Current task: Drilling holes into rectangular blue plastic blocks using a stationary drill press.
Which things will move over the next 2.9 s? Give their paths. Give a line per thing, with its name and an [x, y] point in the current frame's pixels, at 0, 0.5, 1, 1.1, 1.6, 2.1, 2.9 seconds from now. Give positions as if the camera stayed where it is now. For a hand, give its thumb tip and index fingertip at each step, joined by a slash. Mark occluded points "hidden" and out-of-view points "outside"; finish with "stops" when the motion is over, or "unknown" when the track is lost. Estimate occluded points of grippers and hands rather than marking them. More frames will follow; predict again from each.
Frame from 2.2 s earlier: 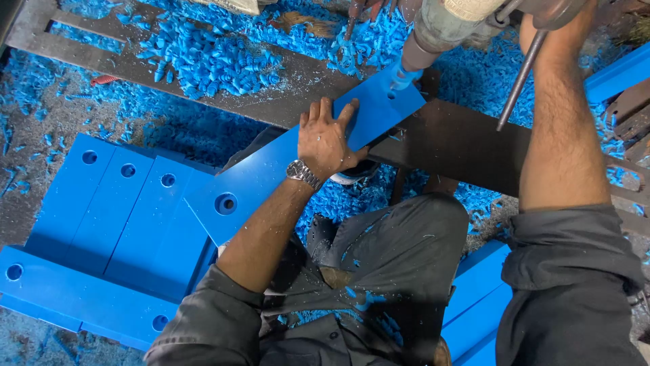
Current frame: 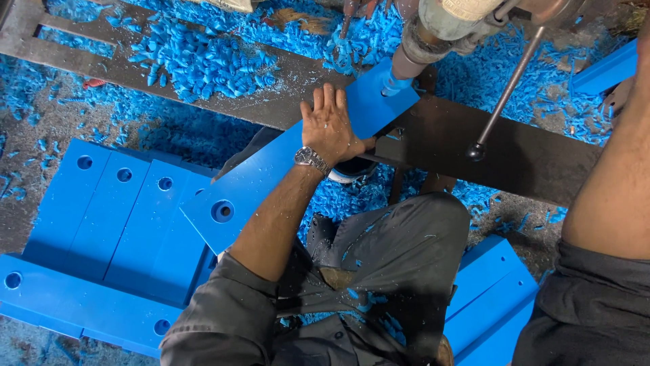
metal drill press feed handle: hidden hidden hidden [555, 12] [569, 19] [554, 30] [551, 28]

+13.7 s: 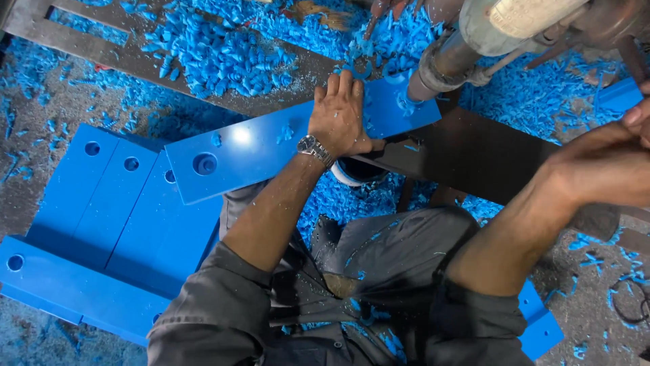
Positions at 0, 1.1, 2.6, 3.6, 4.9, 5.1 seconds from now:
blue plastic block with two holes: [305, 135] [308, 134] [348, 269] [348, 269] [344, 279] [351, 273]
metal drill press feed handle: [622, 46] [585, 54] hidden hidden [522, 118] [522, 118]
left hand: [378, 148]/[353, 85] [377, 147]/[355, 87] [407, 307]/[419, 247] [410, 305]/[423, 247] outside outside/[440, 365]
right hand: [649, 113]/[641, 117] outside [467, 283]/[474, 275] [468, 283]/[475, 282] [421, 268]/[430, 245] [383, 274]/[397, 247]

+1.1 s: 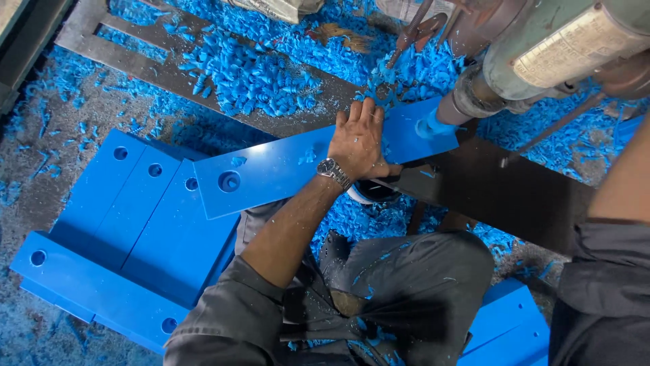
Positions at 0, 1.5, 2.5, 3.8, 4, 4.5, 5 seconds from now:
blue plastic block with two holes: [327, 156] [360, 295] [361, 295] [354, 310] [358, 303] [246, 308] [131, 247]
metal drill press feed handle: [604, 94] hidden hidden [543, 158] [543, 158] hidden hidden
left hand: [394, 173]/[375, 113] [416, 336]/[432, 276] [419, 334]/[435, 276] outside outside outside [155, 305]/[137, 299]
right hand: outside [479, 315]/[486, 308] [480, 316]/[487, 315] [433, 298]/[443, 275] [393, 300]/[409, 273] [295, 316]/[303, 290] [151, 235]/[172, 231]

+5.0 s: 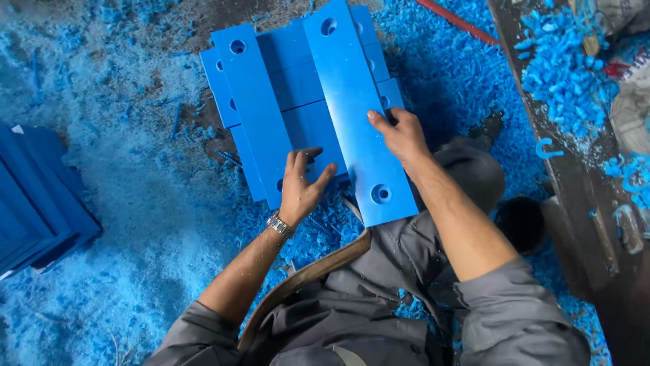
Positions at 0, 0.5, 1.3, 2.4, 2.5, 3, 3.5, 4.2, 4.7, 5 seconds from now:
blue plastic block with two holes: [355, 112] [300, 99] [303, 119] stops
blue plastic block with two holes: outside outside outside outside outside outside outside outside [646, 359] outside
left hand: [335, 170]/[319, 151] [284, 151]/[238, 127] [288, 159]/[246, 125] outside outside outside outside outside [507, 309]/[614, 313] [520, 286]/[624, 289]
right hand: [369, 117]/[377, 127] [319, 111]/[324, 116] [361, 144]/[356, 138] outside outside outside outside outside outside outside

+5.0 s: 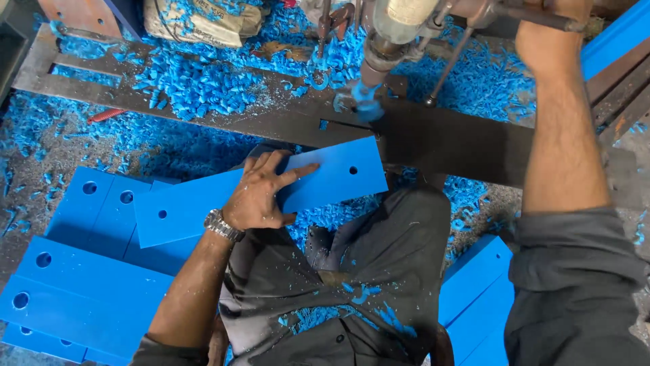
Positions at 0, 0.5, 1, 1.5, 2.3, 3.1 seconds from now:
blue plastic block with two holes: [261, 191] [256, 188] [295, 152] [292, 157] stops
metal drill press feed handle: [487, 14] [470, 36] [482, 40] [481, 47] stops
left hand: [290, 223]/[315, 164] [299, 207]/[313, 157] [338, 157]/[339, 108] stops
right hand: [532, 3]/outside [452, 61]/[451, 69] [459, 79]/[447, 94] [457, 78]/[446, 92] [458, 74]/[446, 88] [458, 74]/[446, 86]

